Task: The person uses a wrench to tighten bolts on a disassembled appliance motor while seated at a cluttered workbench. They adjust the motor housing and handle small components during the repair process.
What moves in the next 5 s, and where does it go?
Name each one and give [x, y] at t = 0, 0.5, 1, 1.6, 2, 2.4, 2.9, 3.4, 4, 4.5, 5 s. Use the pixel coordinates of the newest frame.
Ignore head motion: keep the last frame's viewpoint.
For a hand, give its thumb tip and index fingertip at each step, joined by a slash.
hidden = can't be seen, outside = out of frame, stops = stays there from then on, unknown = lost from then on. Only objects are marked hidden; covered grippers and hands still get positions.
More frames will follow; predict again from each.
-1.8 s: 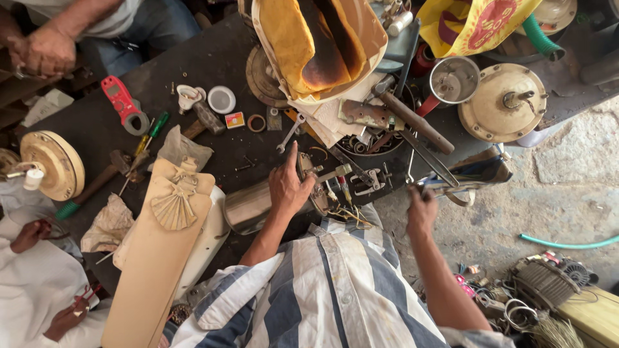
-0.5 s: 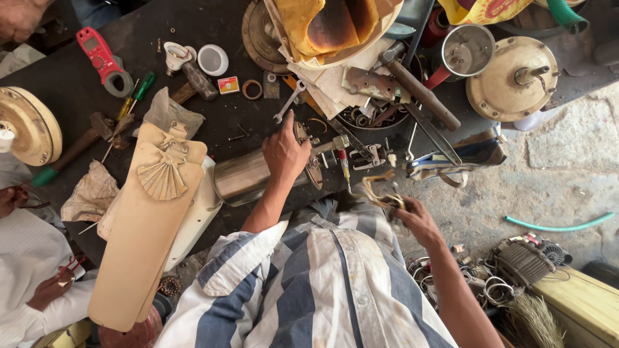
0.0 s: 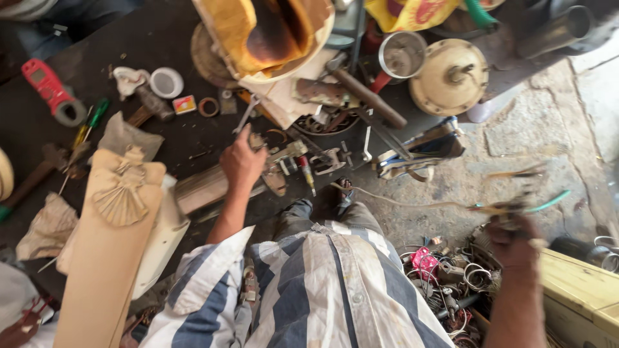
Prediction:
steel cylindrical housing with flange and fittings: [218, 184] [210, 183] [215, 191] [227, 205] [231, 213] [235, 218] [234, 214] [228, 219] [233, 195] [234, 189] [236, 191]
bundle of beige and yellow wires: [479, 207] [611, 150] [564, 4] [496, 42] [492, 52] stops
dark metal pliers: [513, 213] hidden hidden [478, 39] [461, 85] [406, 106] [427, 105] [455, 124] [459, 128] [469, 132] [333, 85]
left hand: [264, 146]/[247, 123] [248, 144]/[234, 122] [258, 154]/[234, 123] [270, 173]/[241, 149] [277, 189]/[247, 175] [283, 196]/[256, 187] [283, 187]/[258, 175] [219, 217]/[164, 218] [263, 140]/[228, 126] [274, 132]/[234, 118] [285, 138]/[247, 121]
right hand: [516, 214]/[506, 213] outside outside [473, 50]/[469, 49] [457, 94]/[452, 85] [396, 115]/[403, 103] [416, 112]/[418, 102] [446, 132]/[451, 124] [442, 133]/[448, 124] [456, 130]/[459, 122] [333, 96]/[333, 86]

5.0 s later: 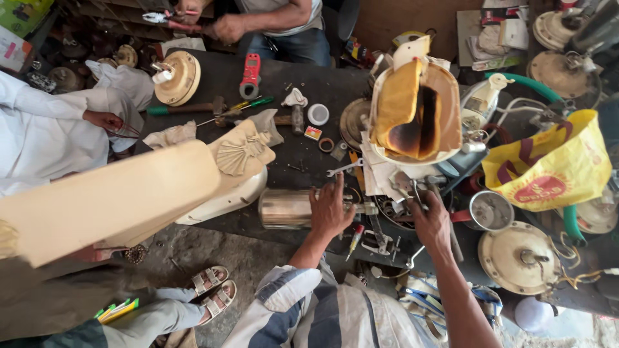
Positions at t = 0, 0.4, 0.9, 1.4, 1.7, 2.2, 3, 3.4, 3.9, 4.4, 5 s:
steel cylindrical housing with flange and fittings: [300, 209] [302, 196] stops
stack of beige fan blades with shell ornament: [211, 179] [211, 179] [198, 162] [193, 182] [193, 186] [194, 184] [198, 187] [201, 191] [199, 192] [190, 198] [189, 197]
white plastic appliance cover: [232, 198] [232, 198] [232, 198] [232, 198] [232, 198] [232, 198] [232, 198] [232, 198] [232, 198] [232, 198] [238, 169]
dark metal pliers: [418, 195] [417, 236] [422, 267] [425, 260] [424, 257] [421, 257] [416, 255] [420, 254] [415, 258] [423, 268] [422, 271]
left hand: [352, 205]/[337, 173] [365, 214]/[351, 180] [299, 184]/[277, 149] [255, 217]/[246, 158] [250, 211]/[249, 157] [249, 204]/[245, 147] [253, 198]/[244, 143] [247, 194]/[235, 140] [234, 186]/[206, 136] [238, 199]/[227, 145] [257, 219]/[245, 170]
right hand: [413, 202]/[417, 196] [410, 243]/[413, 238] [414, 269]/[418, 265] [416, 262]/[420, 260] [415, 260]/[418, 254] [412, 261]/[414, 257] [406, 254]/[407, 253] [407, 253]/[411, 251] [405, 256]/[407, 253] [414, 268]/[422, 264] [415, 277]/[419, 268]

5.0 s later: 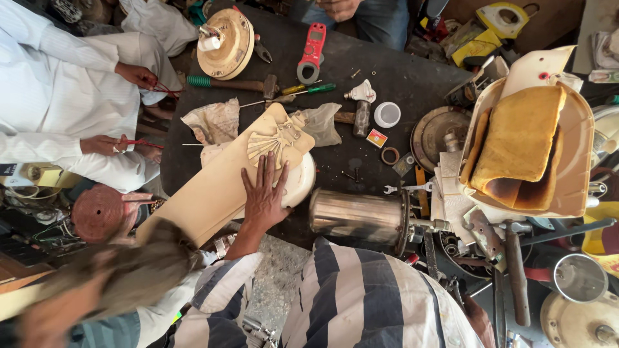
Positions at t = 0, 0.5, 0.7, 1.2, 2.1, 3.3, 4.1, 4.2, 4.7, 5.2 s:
white plastic appliance cover: [292, 179] [285, 163] [286, 164] [269, 173] stops
dark metal pliers: [455, 290] [461, 291] [455, 290] [458, 290] [452, 286] [442, 281] [410, 224] [404, 224] [430, 231] [402, 187]
slim steel wrench: hidden [303, 185] [303, 185] [303, 185] hidden [284, 202] [355, 236] [370, 244] [405, 256] [394, 222]
left hand: [292, 212]/[288, 161] [293, 186]/[277, 137] [292, 191]/[278, 145] [305, 209]/[311, 193] [256, 162]/[253, 152] [283, 209]/[271, 188] [336, 254]/[333, 206] [354, 260]/[352, 210] [388, 267]/[380, 216] [386, 219]/[365, 187]
right hand: [447, 297]/[451, 285] [455, 299]/[458, 294] [452, 296]/[455, 299] [454, 296]/[455, 298] [448, 292]/[450, 291] [441, 288]/[443, 294] [401, 241]/[403, 227] [393, 241]/[390, 230] [416, 251]/[414, 240] [398, 206]/[408, 194]

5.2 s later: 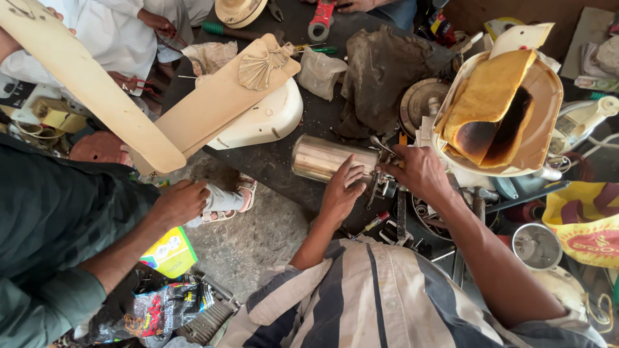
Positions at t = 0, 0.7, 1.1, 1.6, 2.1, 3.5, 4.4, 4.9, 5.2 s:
dark metal pliers: [385, 150] [384, 157] [383, 159] [385, 150] [427, 158] [424, 198] [417, 199] [391, 196] [384, 191]
slim steel wrench: [373, 189] [374, 180] [373, 180] [367, 179] [347, 177] hidden hidden [361, 180] [363, 172]
left hand: [367, 187]/[352, 154] [376, 194]/[358, 160] [376, 194]/[356, 160] [380, 189]/[356, 156] [348, 184]/[340, 156] [363, 161]/[363, 121] [364, 176]/[361, 149] [365, 180]/[362, 160] [365, 171]/[365, 153]
right hand: [378, 166]/[389, 159] [376, 168]/[384, 154] [376, 171]/[378, 159] [376, 165]/[381, 158] [408, 169]/[419, 154] [413, 206]/[416, 201] [407, 209]/[408, 198] [398, 208]/[391, 195] [385, 203]/[385, 180]

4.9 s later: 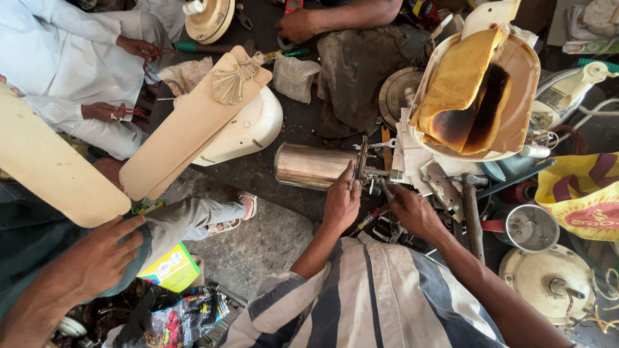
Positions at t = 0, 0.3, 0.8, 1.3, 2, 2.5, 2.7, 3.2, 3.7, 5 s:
dark metal pliers: [386, 190] [378, 187] [367, 179] [372, 186] [376, 195] [379, 201] [373, 204] [371, 212] [368, 211] [385, 201]
slim steel wrench: [353, 179] [354, 170] [355, 160] hidden hidden hidden hidden hidden [369, 194] [361, 185]
left hand: [356, 178]/[351, 158] [355, 169]/[353, 151] [361, 162]/[358, 143] [377, 169]/[386, 147] [379, 183]/[393, 158] [377, 183]/[392, 157] [378, 179]/[391, 153] [382, 182]/[396, 151] [377, 182]/[396, 157] [374, 183]/[391, 143]
right hand: [394, 201]/[387, 189] [380, 199]/[378, 175] [369, 190]/[371, 176] [377, 190]/[380, 177] [379, 202]/[383, 190] [374, 209]/[377, 210] [375, 207]/[378, 219] [371, 216]/[374, 224] [365, 214]/[364, 227] [383, 210]/[388, 199]

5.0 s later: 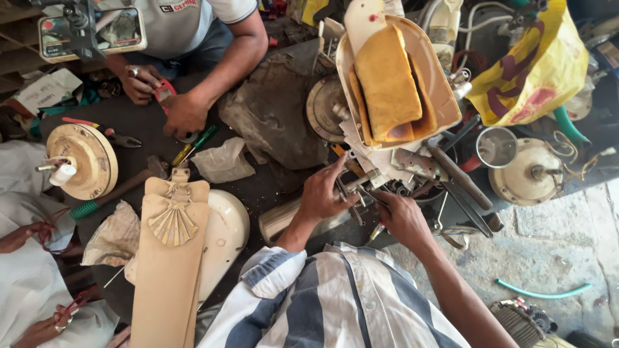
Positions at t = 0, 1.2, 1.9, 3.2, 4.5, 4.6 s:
dark metal pliers: [373, 197] [351, 180] [359, 192] [362, 190] [387, 159] [376, 154]
slim steel wrench: [350, 205] [352, 204] [341, 164] [320, 154] [323, 160] [324, 160]
left hand: [360, 197]/[344, 151] [353, 189]/[343, 146] [348, 175]/[344, 147] [330, 147]/[308, 126] [330, 159]/[326, 154] [330, 159]/[326, 156]
right hand: [378, 206]/[374, 194] [354, 185]/[362, 180] [376, 209]/[368, 190] [378, 205]/[370, 188] [382, 166]/[377, 169] [374, 156]/[370, 163]

